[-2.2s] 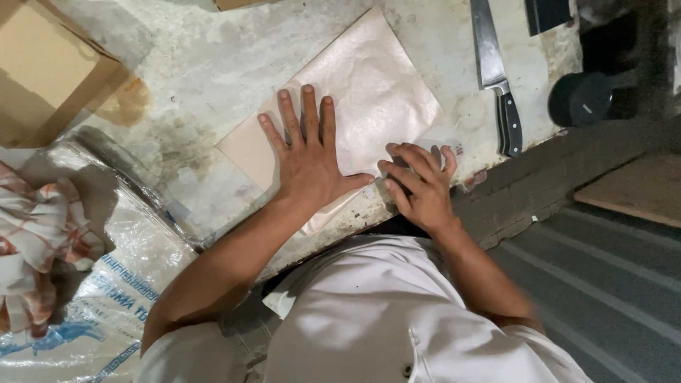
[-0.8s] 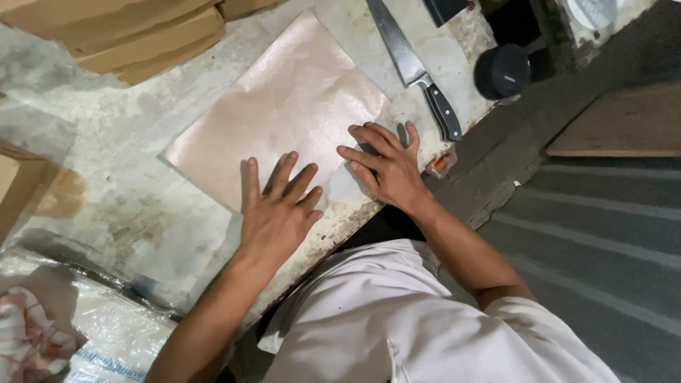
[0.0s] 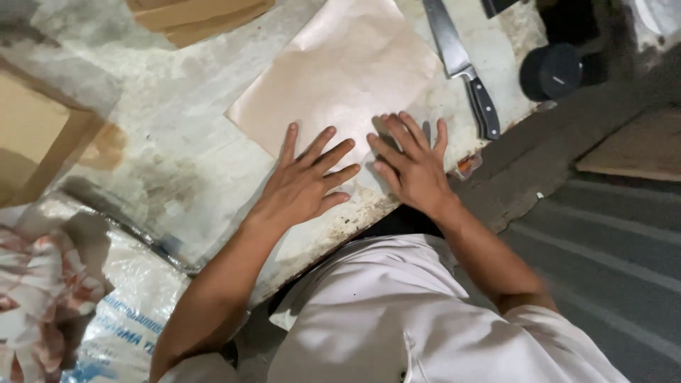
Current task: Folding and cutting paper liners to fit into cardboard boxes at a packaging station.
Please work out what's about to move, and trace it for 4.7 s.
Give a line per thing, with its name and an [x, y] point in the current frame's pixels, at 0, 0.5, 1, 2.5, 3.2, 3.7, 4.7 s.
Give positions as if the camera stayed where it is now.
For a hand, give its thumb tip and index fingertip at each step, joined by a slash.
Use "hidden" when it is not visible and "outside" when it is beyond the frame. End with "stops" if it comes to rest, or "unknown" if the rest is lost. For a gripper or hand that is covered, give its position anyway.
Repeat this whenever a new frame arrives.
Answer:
brown paper liner sheet: [335, 80] [333, 93] [335, 93] [333, 101] [330, 94] [330, 93] [340, 96]
left hand: [350, 197]/[359, 168] [345, 211]/[340, 189] [333, 205]/[337, 198] [331, 205]/[325, 211] [331, 203]/[319, 211] [331, 204]/[320, 212] [352, 220]/[369, 201]
right hand: [371, 162]/[366, 138] [408, 116]/[398, 104] [351, 200]/[343, 177] [370, 168]/[360, 151] [445, 81]/[435, 68] [356, 191]/[346, 168] [372, 172]/[378, 136]

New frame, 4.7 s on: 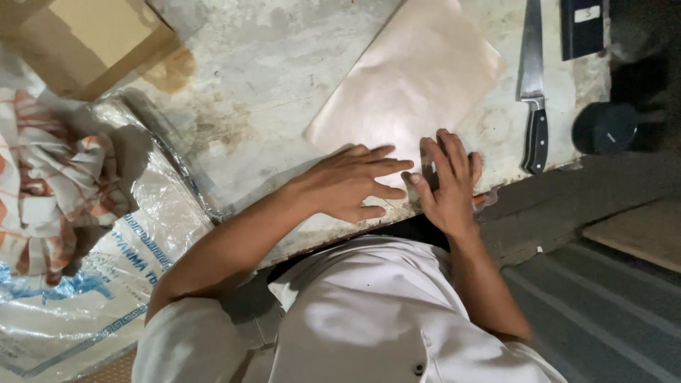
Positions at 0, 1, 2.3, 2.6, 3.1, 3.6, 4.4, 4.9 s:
brown paper liner sheet: [406, 90] [352, 96] [362, 104] [377, 119] [376, 119] [372, 110] [376, 112] [377, 116]
black-handled chef's knife: [533, 87] [542, 83] [479, 238] [474, 218] [466, 198] [465, 186] [471, 191] [474, 193]
left hand: [382, 212]/[403, 198] [368, 206]/[391, 144] [392, 170]/[387, 151] [391, 207]/[397, 176] [428, 204]/[448, 159] [455, 197]/[470, 161] [456, 198]/[471, 165] [456, 201]/[471, 167]
right hand: [412, 173]/[428, 140] [505, 138]/[542, 116] [486, 287]/[486, 265] [470, 263]/[477, 240] [450, 241]/[457, 218] [450, 228]/[457, 210] [456, 233]/[462, 215] [457, 230]/[463, 213]

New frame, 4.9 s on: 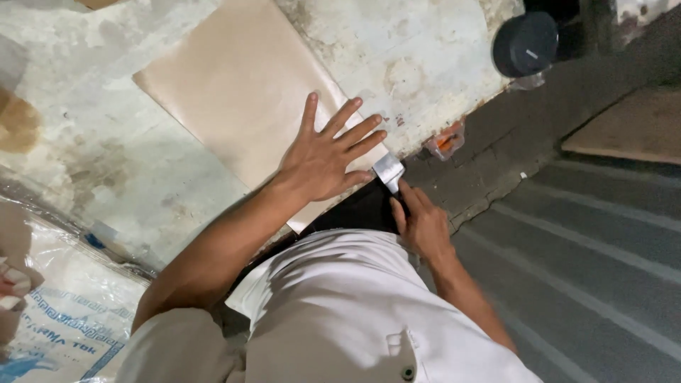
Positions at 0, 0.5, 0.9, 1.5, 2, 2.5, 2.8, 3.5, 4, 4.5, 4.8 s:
brown paper liner sheet: [262, 109] [275, 107] [274, 105] [276, 111] [284, 116] [286, 113] [284, 111] [310, 140] stops
black-handled chef's knife: [383, 165] [386, 175] [385, 171] [383, 163] [386, 173] [384, 160] [384, 159] [398, 181] [396, 162] stops
left hand: [374, 175]/[384, 133] [365, 155]/[361, 102] [364, 153]/[362, 105] [363, 155]/[362, 106] [359, 139]/[350, 82] [346, 124]/[332, 71] [345, 125]/[334, 73] [365, 158]/[361, 104] [366, 127]/[359, 75] stops
right hand: [393, 201]/[396, 181] [394, 218]/[398, 195] [391, 211]/[395, 190] [389, 204]/[394, 183] [392, 217]/[399, 194] [392, 203]/[395, 183] [391, 201]/[394, 181] [403, 223]/[409, 204] [402, 209]/[402, 182] stops

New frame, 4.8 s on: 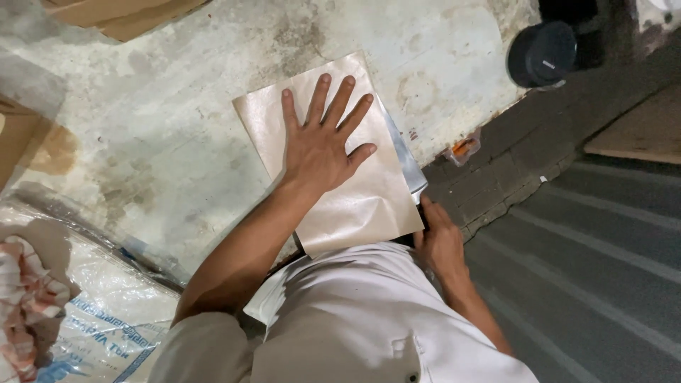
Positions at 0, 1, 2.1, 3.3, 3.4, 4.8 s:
brown paper liner sheet: [329, 157] [338, 170] [337, 172] [312, 181] [299, 190] outside
black-handled chef's knife: [411, 172] [409, 177] [408, 167] outside outside [429, 7]
left hand: [376, 145]/[370, 97] [378, 153]/[373, 95] [377, 154]/[370, 97] [279, 122]/[289, 97] [256, 142]/[254, 102] [234, 293]/[239, 278]
right hand: [417, 226]/[419, 193] [406, 230]/[417, 199] [409, 210]/[418, 185] [438, 67]/[443, 33] [435, 65]/[444, 31] [340, 130]/[330, 115]

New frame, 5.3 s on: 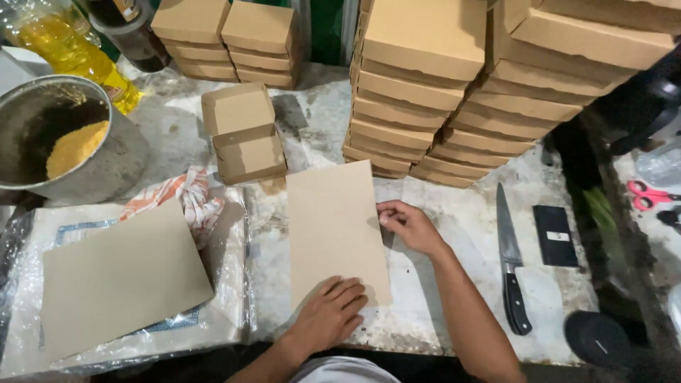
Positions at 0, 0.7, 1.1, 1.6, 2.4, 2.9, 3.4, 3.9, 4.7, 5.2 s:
brown paper liner sheet: [336, 236] [331, 233] [330, 237] [338, 237] [314, 263] [317, 250] [355, 247] [353, 241] [365, 243] [365, 243]
left hand: [361, 317]/[366, 299] [326, 276]/[330, 273] [327, 281]/[326, 281] [332, 313]/[336, 284] [322, 323]/[316, 308] [320, 310]/[325, 299] [355, 312]/[361, 303] [343, 274]/[338, 258] [362, 279]/[347, 256] [363, 281]/[358, 262]
right hand: [382, 218]/[377, 209] [375, 244]/[396, 243] [379, 247]/[399, 246] [377, 248]/[394, 251] [376, 245]/[378, 249] [379, 247]/[381, 250] [420, 277]/[408, 254] [404, 258]/[411, 259] [413, 240]/[419, 237] [411, 238]/[419, 236]

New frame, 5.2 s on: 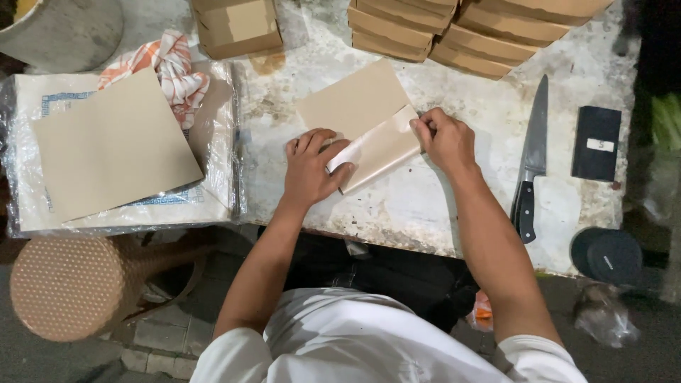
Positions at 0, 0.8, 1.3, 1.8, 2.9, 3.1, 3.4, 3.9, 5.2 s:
left hand: [352, 165]/[348, 144] [358, 165]/[348, 142] [354, 165]/[348, 143] [351, 161]/[345, 140] [359, 169]/[344, 138] [361, 171]/[345, 138] [360, 171]/[345, 140] [362, 176]/[344, 141] [363, 186]/[344, 138]
right hand: [415, 125]/[424, 123] [417, 124]/[426, 123] [418, 122]/[428, 121] [414, 123]/[428, 120] [415, 130]/[428, 117] [416, 130]/[429, 118] [415, 132]/[427, 120] [416, 131]/[426, 120] [375, 169]/[386, 122]

